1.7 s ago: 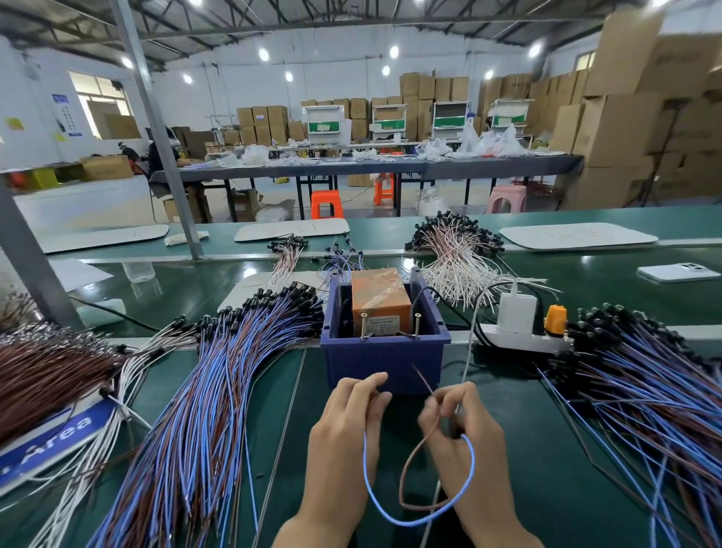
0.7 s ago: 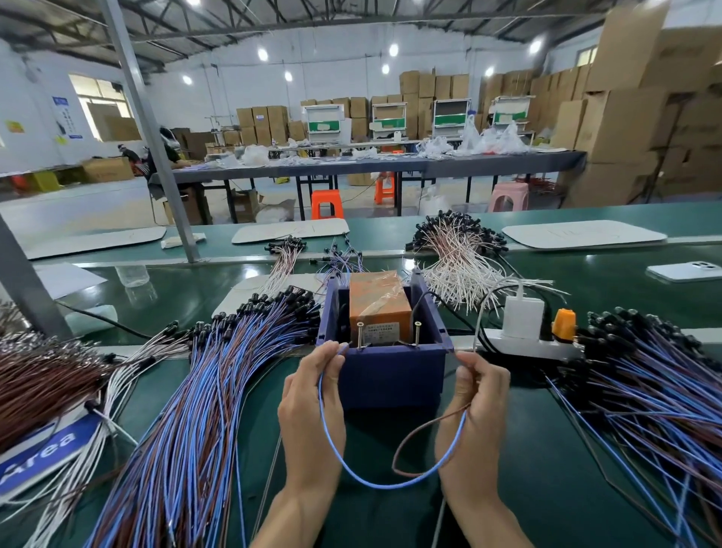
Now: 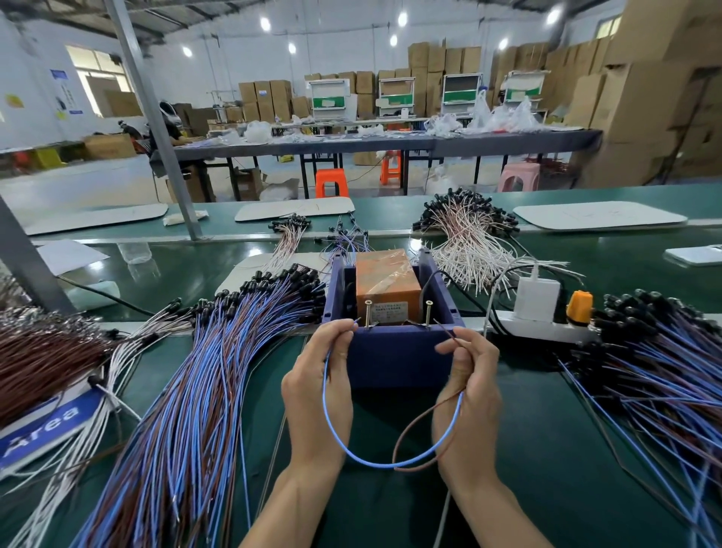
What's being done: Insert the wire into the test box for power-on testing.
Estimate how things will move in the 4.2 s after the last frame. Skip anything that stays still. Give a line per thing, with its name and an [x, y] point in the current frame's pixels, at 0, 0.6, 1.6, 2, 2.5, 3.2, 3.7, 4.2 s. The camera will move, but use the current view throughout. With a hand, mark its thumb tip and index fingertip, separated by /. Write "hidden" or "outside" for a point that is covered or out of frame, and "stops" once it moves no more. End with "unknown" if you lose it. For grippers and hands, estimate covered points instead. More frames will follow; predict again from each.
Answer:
blue and brown wire with black lamp socket: [395, 466] [395, 466] [401, 467] [401, 468] [400, 468] [457, 447] [452, 438] [446, 444]
right hand: [467, 348]/[454, 332] [462, 348]/[452, 333] [461, 348]/[451, 335] [459, 348]/[449, 335] [460, 347]/[448, 335] [483, 355]/[464, 345] [449, 364]/[444, 346] [442, 356]/[431, 336]

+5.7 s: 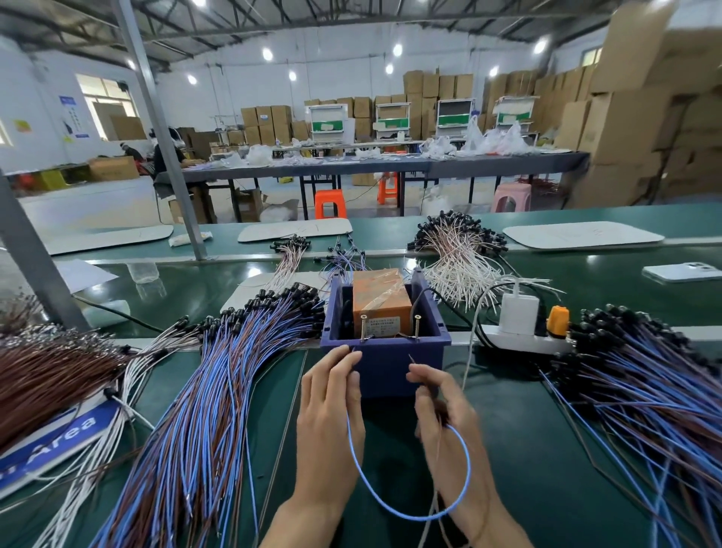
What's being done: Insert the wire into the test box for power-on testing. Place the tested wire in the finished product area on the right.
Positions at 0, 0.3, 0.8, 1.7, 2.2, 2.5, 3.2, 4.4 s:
blue and brown wire with black lamp socket: [420, 519] [416, 494] [423, 506] [608, 337] [693, 261] [710, 357] hidden hidden
left hand: [353, 374]/[357, 352] [334, 409]/[344, 384] [285, 470]/[303, 399] [601, 227]/[602, 240] [605, 213]/[618, 234] [651, 293]/[656, 314] [436, 420]/[444, 440] [197, 359]/[195, 357]
right hand: [418, 390]/[407, 367] [461, 407]/[454, 370] [504, 401]/[497, 391] [624, 253]/[590, 219] outside outside [454, 410]/[433, 390] [424, 400]/[407, 398]

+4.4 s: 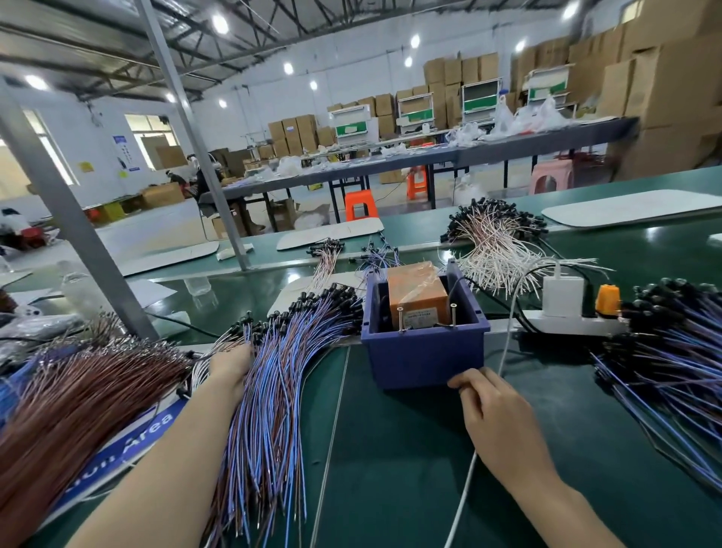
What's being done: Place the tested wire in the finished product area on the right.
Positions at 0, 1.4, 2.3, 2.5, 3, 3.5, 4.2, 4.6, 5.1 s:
blue and brown wire with black lamp socket: hidden [386, 457] [549, 492] [548, 479] [489, 479] stops
left hand: [251, 360]/[249, 358] [496, 438]/[488, 451] [433, 376]/[435, 373] [452, 388]/[450, 389] [428, 414]/[429, 364] [456, 399]/[441, 401] [446, 398]/[449, 385] [445, 403]/[453, 391] [450, 395]/[445, 394]
right hand: [467, 388]/[450, 386] [495, 358]/[500, 364] [447, 381]/[427, 378] [430, 418]/[412, 399] [433, 419]/[410, 381] [446, 412]/[428, 389] [448, 414]/[432, 395] [447, 408]/[432, 390] [448, 417]/[435, 402]

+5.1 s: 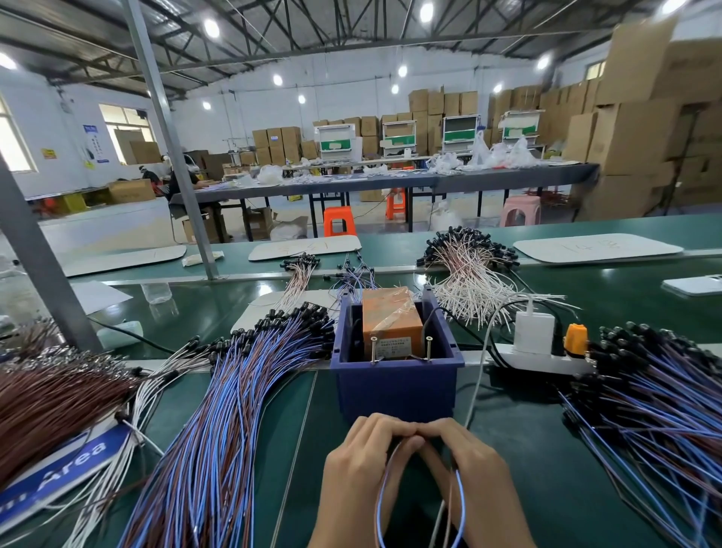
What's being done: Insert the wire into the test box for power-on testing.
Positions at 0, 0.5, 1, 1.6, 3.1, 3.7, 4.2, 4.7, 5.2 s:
blue and brown wire with black lamp socket: [461, 529] [464, 534] [439, 546] [418, 494] [421, 494] [419, 496] [420, 498] [420, 497] [421, 508]
left hand: [421, 436]/[416, 435] [400, 426]/[397, 427] [368, 426]/[386, 417] [361, 377]/[368, 361] [361, 380]/[364, 384] [359, 380]/[360, 384] [358, 381]/[360, 384] [358, 380]/[360, 384] [366, 392]/[368, 396]
right hand: [417, 458]/[405, 442] [434, 434]/[439, 433] [473, 425]/[463, 432] [464, 372]/[455, 363] [432, 367]/[444, 377] [432, 373]/[441, 379] [433, 373]/[441, 383] [432, 372]/[442, 379] [425, 397]/[436, 406]

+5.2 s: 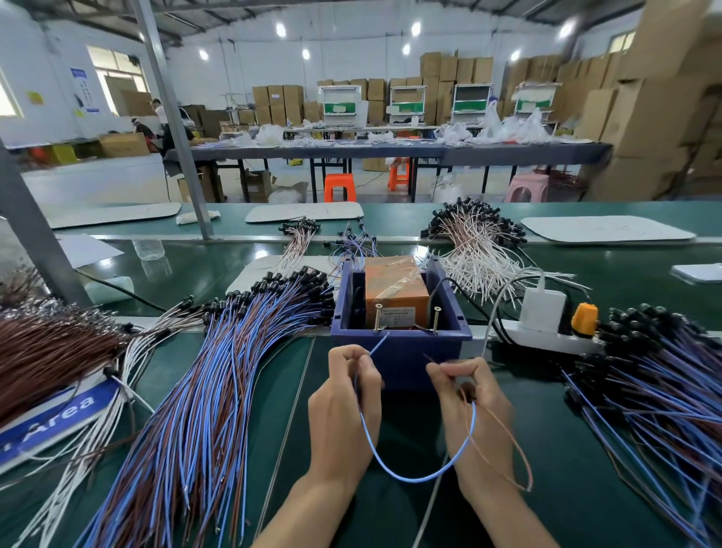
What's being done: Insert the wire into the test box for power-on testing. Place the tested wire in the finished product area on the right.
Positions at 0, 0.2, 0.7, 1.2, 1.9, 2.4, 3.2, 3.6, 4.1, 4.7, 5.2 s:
blue and brown wire with black lamp socket: [420, 480] [410, 487] [418, 523] [517, 389] [660, 247] outside hidden hidden hidden hidden hidden
blue and brown wire with black lamp socket: hidden hidden hidden hidden hidden hidden hidden hidden hidden [181, 362] [306, 423]
left hand: [369, 361]/[370, 365] [361, 367]/[363, 367] [286, 443]/[307, 376] [542, 369]/[537, 352] [620, 181]/[623, 190] outside [420, 418]/[429, 440] [216, 320]/[224, 333] [212, 334]/[197, 344] [163, 280]/[169, 279] [431, 348]/[426, 346]
right hand: [429, 369]/[441, 379] [419, 387]/[426, 392] [496, 394]/[479, 381] [528, 315]/[510, 280] outside/[685, 314] outside [435, 399]/[414, 380] [370, 407]/[354, 413] [382, 397]/[365, 401] [382, 398]/[365, 400] [434, 372]/[520, 318]

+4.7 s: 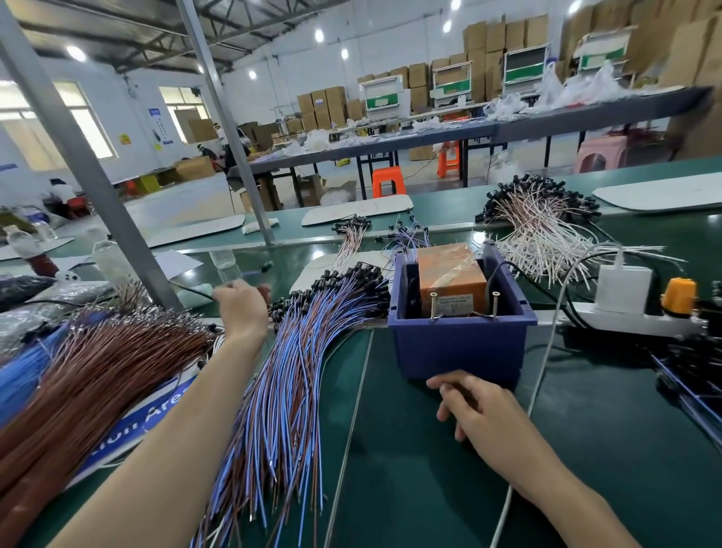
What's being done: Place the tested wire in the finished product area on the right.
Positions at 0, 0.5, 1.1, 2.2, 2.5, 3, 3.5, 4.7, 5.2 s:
blue and brown wire with black lamp socket: [257, 356] [370, 406] [407, 436] [544, 489] [541, 527] [506, 530] [493, 498] [492, 479] [490, 454]
left hand: [237, 284]/[242, 283] [488, 333]/[483, 331] [548, 411]/[542, 402] [427, 352]/[432, 342] [458, 372]/[455, 352] [475, 382]/[471, 364] [463, 376]/[460, 374] [460, 369]/[456, 374] [454, 375]/[460, 370]
right hand: [443, 386]/[426, 388] [495, 357]/[589, 297] [530, 348]/[524, 325] [484, 342]/[457, 343] [452, 390]/[430, 364] [465, 393]/[445, 372] [463, 383]/[459, 371] [469, 380]/[466, 372] [474, 375]/[474, 375]

